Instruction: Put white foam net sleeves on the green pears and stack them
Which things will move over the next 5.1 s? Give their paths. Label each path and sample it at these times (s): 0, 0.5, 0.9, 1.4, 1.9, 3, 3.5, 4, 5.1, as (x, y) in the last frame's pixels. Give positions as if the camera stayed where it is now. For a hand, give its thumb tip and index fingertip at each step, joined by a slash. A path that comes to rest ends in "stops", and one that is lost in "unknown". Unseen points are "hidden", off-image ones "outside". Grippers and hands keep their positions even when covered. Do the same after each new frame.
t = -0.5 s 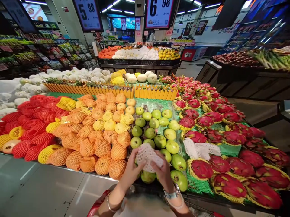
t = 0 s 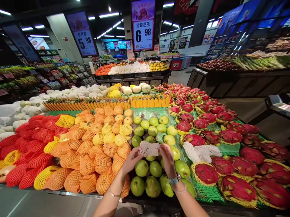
white foam net sleeve: (149, 149) (144, 157) (142, 150) (152, 172) (154, 167) (150, 168) (148, 170) (141, 164) (127, 173)
right hand: (160, 148)/(159, 147) (159, 156)/(157, 153) (151, 162)/(151, 151) (160, 166)/(154, 163) (164, 158)/(166, 164) (157, 172)/(157, 160) (152, 176)/(145, 161) (156, 174)/(148, 170) (173, 132)/(168, 124)

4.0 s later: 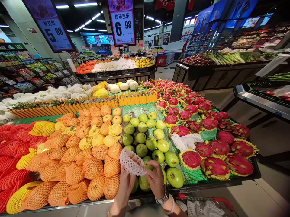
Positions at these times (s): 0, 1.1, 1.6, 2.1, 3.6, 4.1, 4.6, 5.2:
white foam net sleeve: (132, 163) (119, 174) (127, 168) (136, 162) (145, 156) (146, 164) (147, 159) (144, 163)
green pear: (161, 125) (161, 125) (162, 122) (158, 150) (144, 157) (144, 165) (147, 158) (143, 161)
left hand: (131, 163)/(131, 154) (121, 170)/(121, 175) unknown
right hand: (148, 171)/(139, 168) (162, 126)/(156, 120) (164, 126)/(160, 116) (160, 154)/(160, 139) unknown

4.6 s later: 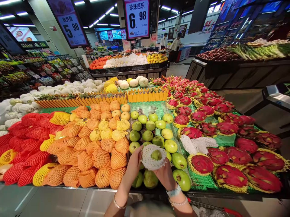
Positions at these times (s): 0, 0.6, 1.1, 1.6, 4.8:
white foam net sleeve: (153, 157) (150, 160) (148, 161) (145, 158) (162, 140)
green pear: (154, 157) (150, 159) (147, 160) (144, 157) (162, 140)
left hand: (142, 155)/(144, 147) (141, 159)/(142, 147) (151, 171)/(141, 148) (151, 165)/(133, 149) (138, 147)/(145, 148)
right hand: (164, 155)/(151, 152) (160, 156)/(150, 157) (157, 156)/(150, 156) (156, 156)/(153, 149) (161, 145)/(165, 133)

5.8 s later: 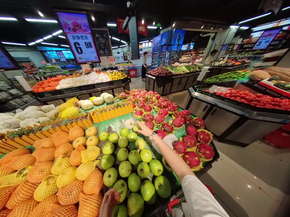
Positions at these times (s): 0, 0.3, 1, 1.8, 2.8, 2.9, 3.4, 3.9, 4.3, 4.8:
bunch of white foam net sleeves: (169, 140) (164, 145) (165, 143) (169, 152) (167, 147) stops
white foam net sleeve: hidden hidden hidden hidden (145, 188) (141, 195) (141, 197) (141, 202) (144, 200) (143, 198)
left hand: (111, 194)/(114, 191) (125, 187)/(128, 187) (132, 196)/(134, 193) (134, 196)/(139, 189) (133, 193)/(129, 198) (128, 200)/(125, 213) (126, 216)/outside (136, 211)/outside (137, 211)/(137, 191) (143, 204)/(143, 184)
right hand: (135, 130)/(134, 123) (164, 142)/(162, 138) (165, 142)/(163, 143) (175, 154)/(175, 153) (156, 181)/(156, 178) (155, 176)/(155, 172) (154, 187)/(157, 201) unknown

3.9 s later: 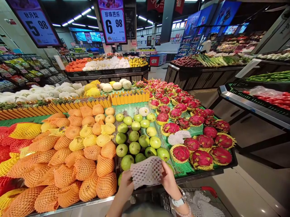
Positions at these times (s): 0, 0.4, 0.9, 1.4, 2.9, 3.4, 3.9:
white foam net sleeve: (147, 172) (149, 172) (148, 170) (136, 165) (116, 171) (131, 165) (140, 155)
green pear: (151, 117) (151, 117) (151, 117) (151, 117) (149, 117) (156, 131) (157, 156)
left hand: (142, 176)/(142, 181) (142, 176)/(143, 164) (148, 173)/(150, 160) (134, 162)/(137, 159) (110, 168)/(116, 161) (127, 161)/(130, 156) (140, 157)/(139, 154)

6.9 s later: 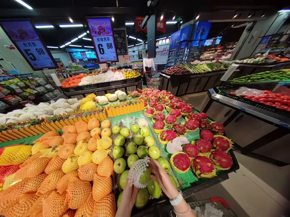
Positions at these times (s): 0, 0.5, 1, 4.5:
white foam net sleeve: (139, 173) (142, 175) (143, 175) (147, 167)
green pear: (142, 175) (143, 175) (144, 175) (147, 167)
left hand: (134, 171)/(137, 167) (138, 175)/(134, 168) (141, 177)/(136, 169) (149, 174)/(143, 159)
right hand: (156, 164)/(150, 161) (150, 178)/(148, 177) unknown

